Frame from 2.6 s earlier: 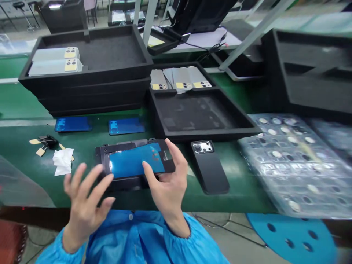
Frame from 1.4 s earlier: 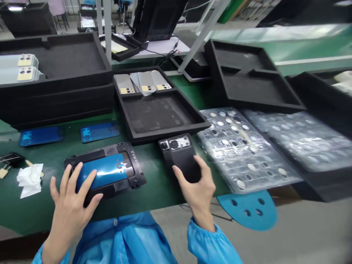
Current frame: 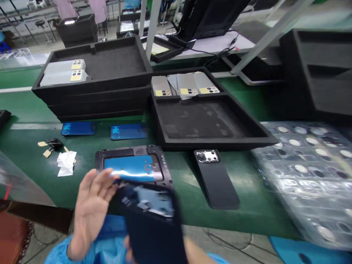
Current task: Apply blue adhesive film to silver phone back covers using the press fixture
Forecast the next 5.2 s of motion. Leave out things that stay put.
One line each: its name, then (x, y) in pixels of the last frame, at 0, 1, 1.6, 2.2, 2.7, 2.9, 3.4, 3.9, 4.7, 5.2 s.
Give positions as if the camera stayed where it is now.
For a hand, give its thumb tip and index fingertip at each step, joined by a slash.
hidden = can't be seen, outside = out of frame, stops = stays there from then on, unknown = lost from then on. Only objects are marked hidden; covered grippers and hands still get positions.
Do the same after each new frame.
silver phone back cover with black inner side: (153, 224) (130, 167) stops
left hand: (82, 211)/(92, 175) (109, 167)/(102, 158) (111, 169)/(103, 159) (111, 170)/(102, 159) (110, 170)/(103, 159) (110, 170)/(103, 160) (110, 170)/(103, 160) (110, 170)/(103, 161) (110, 171)/(104, 161) (110, 170)/(106, 162)
right hand: outside/(136, 230) (149, 176)/(142, 160) (153, 177)/(144, 158) (156, 180)/(143, 159) (155, 181)/(144, 159) (154, 180)/(144, 161) stops

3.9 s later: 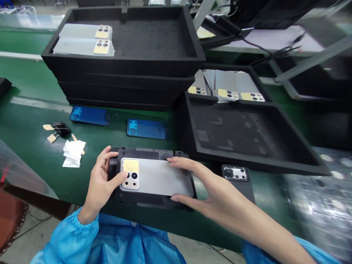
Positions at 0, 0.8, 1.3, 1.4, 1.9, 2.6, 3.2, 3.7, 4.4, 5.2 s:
silver phone back cover with black inner side: (157, 177) (157, 177) (156, 176) (156, 176) (155, 175) (151, 172) (152, 171) (153, 172) (149, 171) (124, 233)
left hand: (126, 171)/(117, 157) (126, 171)/(118, 157) (125, 170)/(120, 158) (125, 170)/(121, 158) (124, 169)/(119, 157) (126, 165)/(117, 150) (127, 165)/(117, 151) (127, 167)/(118, 153) (126, 165)/(118, 159) (88, 248)/(121, 202)
right hand: (175, 188)/(169, 164) (174, 188)/(168, 164) (173, 188)/(166, 165) (174, 188)/(166, 165) (169, 187)/(160, 173) (157, 206)/(155, 163) (166, 182)/(177, 158) (138, 219)/(149, 181) (164, 168)/(163, 155) unknown

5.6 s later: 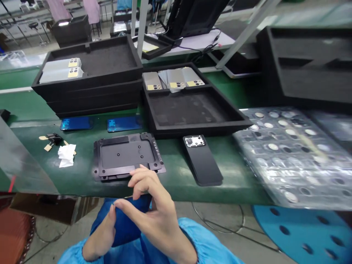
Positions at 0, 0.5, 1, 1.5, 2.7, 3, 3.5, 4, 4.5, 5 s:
silver phone back cover with black inner side: (127, 213) (90, 199) (98, 197) (95, 196) (92, 195) (94, 205) (125, 120) (126, 127) (122, 130) (125, 126)
blue adhesive film: (127, 213) (90, 199) (98, 197) (95, 196) (92, 195) (94, 205) (125, 120) (126, 127) (122, 130) (125, 126)
clear carrier sheet with blue films: (22, 161) (22, 161) (22, 161) (22, 161) (22, 161) (22, 161) (22, 161) (22, 161) (22, 161) outside
left hand: (108, 203)/(133, 202) (68, 177)/(99, 178) (79, 173)/(107, 175) (76, 173)/(105, 173) (59, 182)/(94, 171) (63, 220)/(81, 176) (63, 192)/(57, 176) (17, 191)/(9, 186) outside outside
right hand: (120, 197)/(137, 204) (130, 210)/(131, 215) (117, 220)/(117, 246) (113, 219)/(115, 240) (99, 236)/(106, 260) (120, 240)/(127, 198) (129, 137)/(125, 113) (127, 129)/(126, 125) (120, 131)/(118, 128) (77, 188)/(71, 179)

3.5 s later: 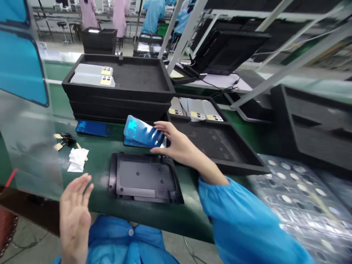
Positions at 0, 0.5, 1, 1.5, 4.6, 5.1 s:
silver phone back cover with black inner side: (144, 133) (138, 139) (137, 142) (141, 137) stops
blue adhesive film: (144, 133) (138, 139) (137, 142) (141, 137) stops
blue adhesive film: (21, 67) (21, 67) (21, 67) outside (149, 176) (148, 174)
clear carrier sheet with blue films: (26, 103) (26, 103) (26, 103) outside (55, 145) (55, 145)
left hand: (85, 206)/(76, 183) (25, 190)/(18, 183) outside outside unknown
right hand: (150, 153)/(151, 128) (142, 142)/(140, 138) (139, 145)/(137, 140) (99, 204)/(93, 190) (162, 179)/(180, 161) (167, 176)/(169, 165)

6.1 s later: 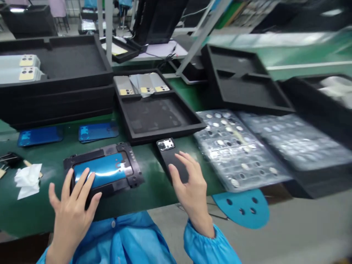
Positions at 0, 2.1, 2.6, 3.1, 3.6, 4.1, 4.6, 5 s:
silver phone back cover with black inner side: (171, 158) (102, 210) (114, 214) (117, 188) (119, 172) (120, 174) stops
left hand: (96, 191)/(96, 171) (108, 200)/(67, 175) (114, 218)/(76, 170) (78, 221)/(63, 186) (68, 176)/(69, 167) (81, 177)/(72, 168) (80, 179)/(59, 166) (80, 179)/(56, 167)

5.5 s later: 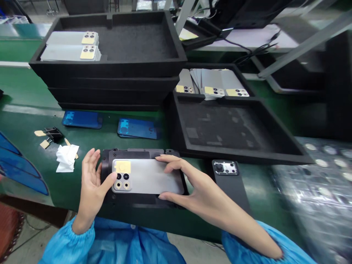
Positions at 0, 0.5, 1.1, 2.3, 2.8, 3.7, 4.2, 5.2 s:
silver phone back cover with black inner side: (148, 177) (148, 176) (147, 177) (147, 176) (145, 175) (144, 172) (143, 173) (140, 172)
left hand: (115, 171)/(94, 150) (114, 171)/(95, 151) (114, 171)/(97, 152) (116, 170)/(104, 153) (116, 167)/(103, 151) (116, 167)/(102, 149) (117, 168)/(103, 150) (111, 199)/(101, 188)
right hand: (160, 189)/(166, 178) (160, 189)/(167, 179) (161, 189)/(166, 178) (160, 190)/(162, 181) (156, 189)/(153, 172) (155, 178)/(168, 158) (135, 212)/(150, 180) (160, 158)/(154, 159)

